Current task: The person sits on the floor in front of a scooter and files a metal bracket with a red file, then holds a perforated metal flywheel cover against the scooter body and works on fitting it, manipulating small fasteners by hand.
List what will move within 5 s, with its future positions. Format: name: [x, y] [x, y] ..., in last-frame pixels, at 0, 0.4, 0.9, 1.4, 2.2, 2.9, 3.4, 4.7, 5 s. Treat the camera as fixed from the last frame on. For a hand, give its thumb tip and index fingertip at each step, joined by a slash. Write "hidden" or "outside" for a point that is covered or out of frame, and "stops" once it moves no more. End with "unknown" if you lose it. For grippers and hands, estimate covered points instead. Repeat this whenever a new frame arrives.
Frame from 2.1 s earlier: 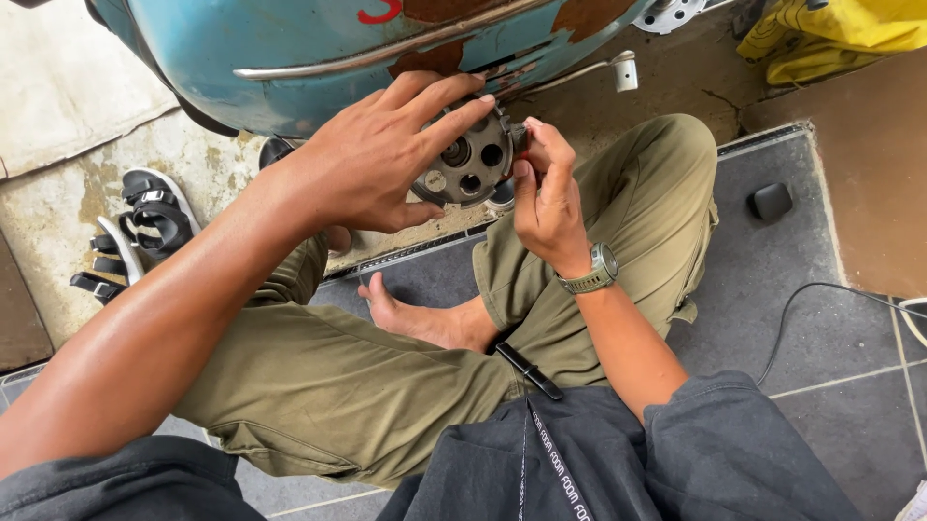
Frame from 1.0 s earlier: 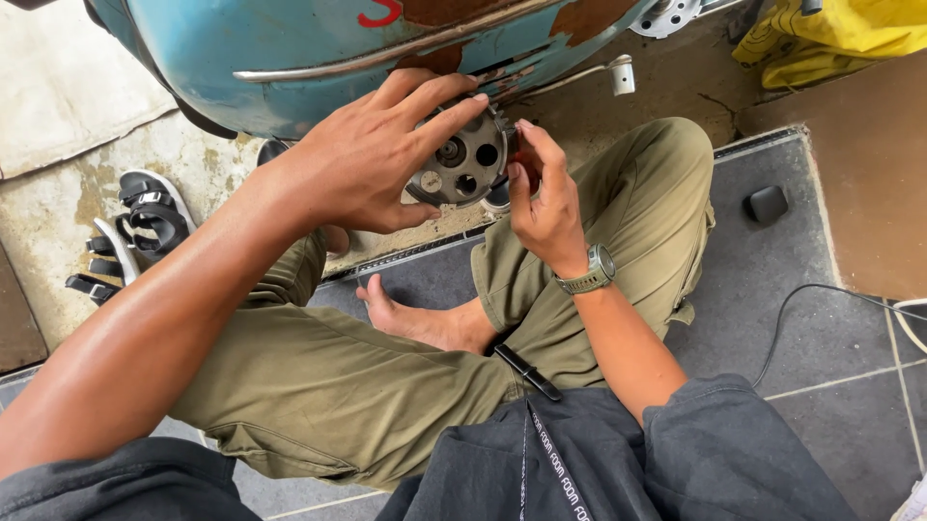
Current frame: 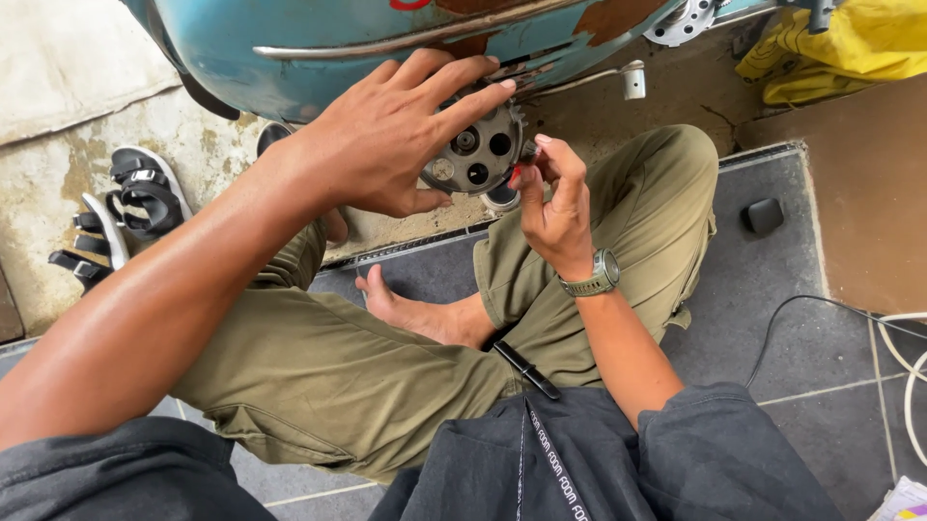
small red file: [524, 162] [522, 162] [523, 158] [522, 159] [512, 181] [494, 193] [500, 194] [493, 196] [516, 188]
left hand: [430, 193]/[505, 81] [428, 191]/[509, 82] [429, 189]/[510, 83] [431, 188]/[510, 83] [449, 187]/[509, 76] [456, 187]/[505, 72] [461, 190]/[504, 71] [439, 173]/[508, 71] [436, 181]/[511, 74]
right hand: [525, 171]/[539, 140] [527, 170]/[538, 140] [523, 169]/[529, 148] [522, 171]/[532, 151] [512, 191]/[523, 171] [492, 203]/[509, 188] [506, 194]/[521, 182] [496, 205]/[507, 193] [514, 196]/[529, 181]

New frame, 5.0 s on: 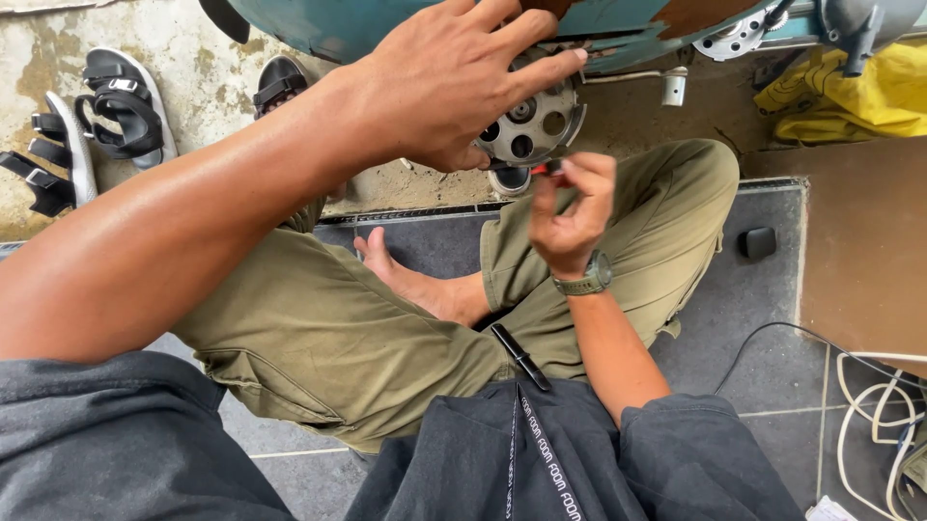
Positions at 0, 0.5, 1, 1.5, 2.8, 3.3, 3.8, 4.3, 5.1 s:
small red file: [547, 168] [535, 172] [550, 166] [525, 176] [545, 168] [539, 171] [560, 160] [540, 171] [558, 157]
left hand: [467, 146]/[579, 47] [489, 160]/[564, 37] [502, 166]/[558, 27] [503, 165]/[550, 34] [501, 169]/[543, 34] [500, 165]/[544, 34] [503, 173]/[546, 38] [501, 166]/[549, 36] [501, 179]/[546, 33]
right hand: [543, 177]/[564, 163] [536, 180]/[555, 167] [545, 169]/[564, 160] [519, 185]/[537, 177] [534, 173]/[558, 163] [533, 176]/[552, 165] [553, 167]/[571, 153] [531, 179]/[555, 167] [551, 165]/[572, 150]

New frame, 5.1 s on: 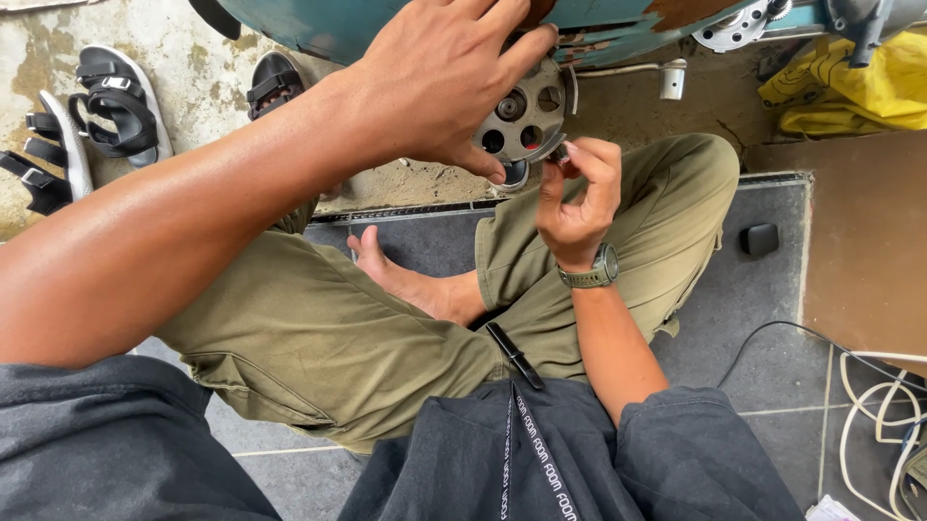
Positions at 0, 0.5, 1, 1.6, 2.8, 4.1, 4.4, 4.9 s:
right hand: [547, 162]/[567, 146] [531, 171]/[549, 157] [539, 162]/[561, 150] [535, 170]/[563, 160] [547, 170]/[569, 161] [556, 164]/[572, 153] [553, 166]/[568, 153] [547, 170]/[561, 155]

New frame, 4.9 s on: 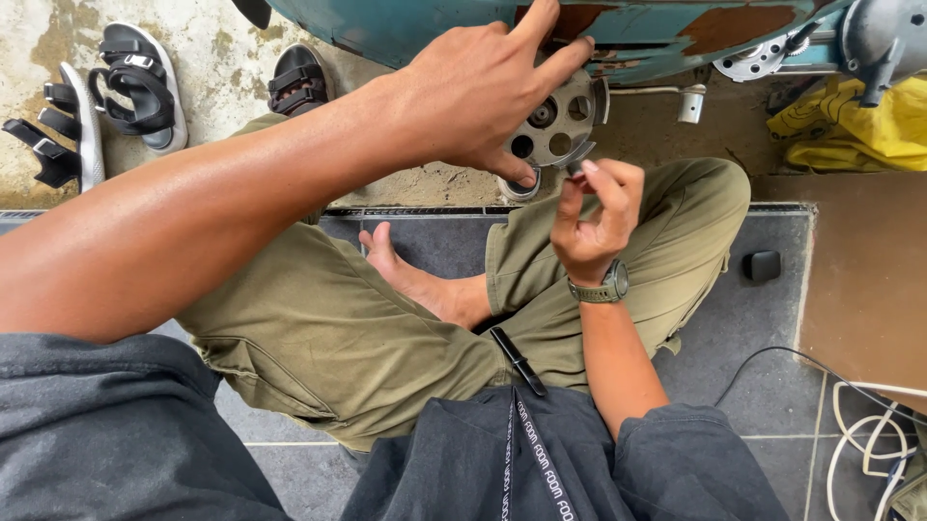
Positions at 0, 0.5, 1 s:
perforated metal flywheel cover: [545, 113] [543, 106] [550, 81]
left hand: [517, 173]/[580, 33] [509, 167]/[593, 12] [504, 161]/outside

